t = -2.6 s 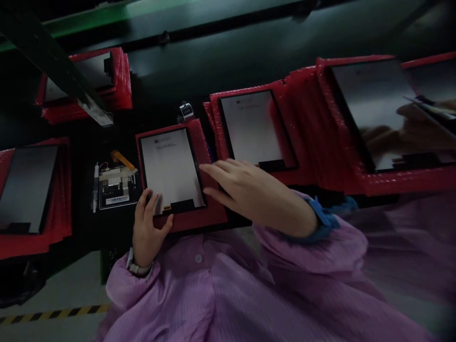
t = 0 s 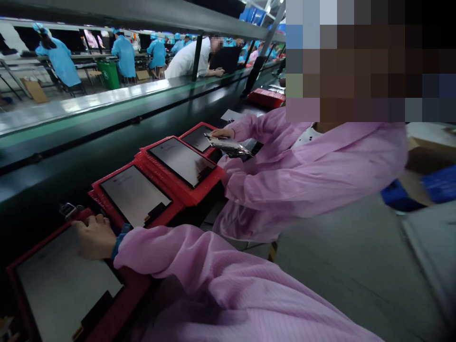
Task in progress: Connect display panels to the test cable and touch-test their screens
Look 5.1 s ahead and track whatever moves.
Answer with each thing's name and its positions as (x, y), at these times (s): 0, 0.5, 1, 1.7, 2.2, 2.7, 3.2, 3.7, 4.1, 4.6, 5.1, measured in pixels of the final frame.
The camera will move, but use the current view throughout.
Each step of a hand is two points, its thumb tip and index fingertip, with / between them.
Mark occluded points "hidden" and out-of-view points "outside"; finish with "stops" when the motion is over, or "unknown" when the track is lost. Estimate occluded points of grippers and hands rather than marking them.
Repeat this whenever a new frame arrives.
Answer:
bunch of orange flex cables: hidden hidden hidden hidden hidden hidden hidden hidden (30, 279) (47, 248) (65, 230)
right hand: (72, 255)/(72, 222) (81, 246)/(75, 222) (95, 243)/(84, 225) (106, 251)/(96, 235) (109, 250)/(102, 238) (107, 252)/(100, 239) (106, 252)/(99, 238) (93, 257)/(88, 237) (57, 263)/(42, 281) (56, 251)/(52, 260) (60, 250)/(68, 252)

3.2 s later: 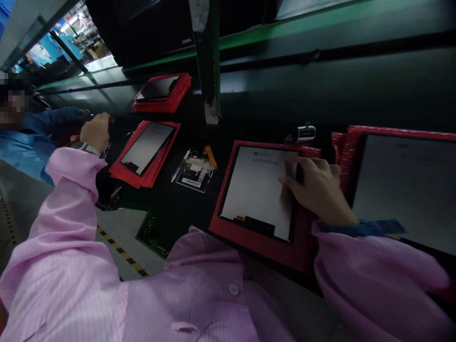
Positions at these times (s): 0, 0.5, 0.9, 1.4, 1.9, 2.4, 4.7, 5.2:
bunch of orange flex cables: hidden hidden (307, 146) (341, 129) (414, 127) hidden hidden hidden
right hand: (282, 177)/(288, 159) (281, 170)/(291, 150) (290, 150)/(261, 151) (291, 140)/(276, 143) (300, 141)/(294, 149) unknown

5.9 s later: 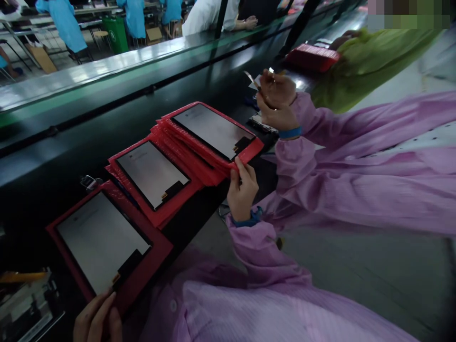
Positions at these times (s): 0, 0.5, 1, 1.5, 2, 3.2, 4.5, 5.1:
display panel on red bubble sleeve: (103, 243) (103, 243) (102, 255) (119, 241) (118, 241) (115, 248) (99, 249) (94, 251)
orange and dark ribbon test cable: (39, 276) (39, 276) (39, 276) (39, 276) (39, 276) (39, 276) (51, 283) (52, 277)
left hand: (112, 312)/(117, 297) (129, 311)/(130, 298) (115, 334)/(114, 311) (99, 316)/(101, 298) (119, 334)/(115, 317) (51, 335)/(55, 309) (67, 316)/(75, 300) (62, 297)/(69, 286)
right hand: (233, 170)/(232, 157) (205, 214)/(197, 210) (166, 256)/(162, 250) (174, 239)/(180, 236) (173, 239)/(177, 234) (154, 257)/(151, 238) (143, 247)/(132, 243) (137, 252)/(133, 239)

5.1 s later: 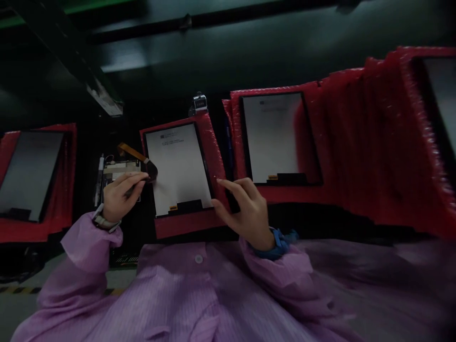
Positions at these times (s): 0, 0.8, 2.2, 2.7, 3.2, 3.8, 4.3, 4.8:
orange and dark ribbon test cable: (147, 165) (130, 182) (157, 156) (156, 157) (150, 159) (132, 176) stops
left hand: (142, 182)/(148, 178) (144, 194)/(149, 189) unknown
right hand: (215, 197)/(215, 182) (154, 214)/(168, 211) (153, 193)/(161, 187) (155, 194)/(162, 187) (156, 196)/(164, 192) (157, 202)/(170, 201) stops

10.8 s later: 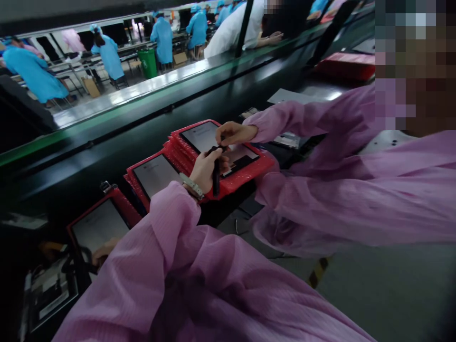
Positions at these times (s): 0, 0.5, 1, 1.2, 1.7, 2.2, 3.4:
orange and dark ribbon test cable: (77, 252) (77, 260) (78, 268) (82, 269) (84, 260) (89, 259) (92, 261)
short black flat cable: (217, 171) (217, 148) hidden hidden hidden hidden hidden
left hand: (224, 147)/(225, 152) (204, 200)/(212, 197) (123, 286)/(134, 276) (113, 297)/(116, 286) (110, 304)/(110, 300) (104, 302)/(108, 293) (94, 300)/(98, 291)

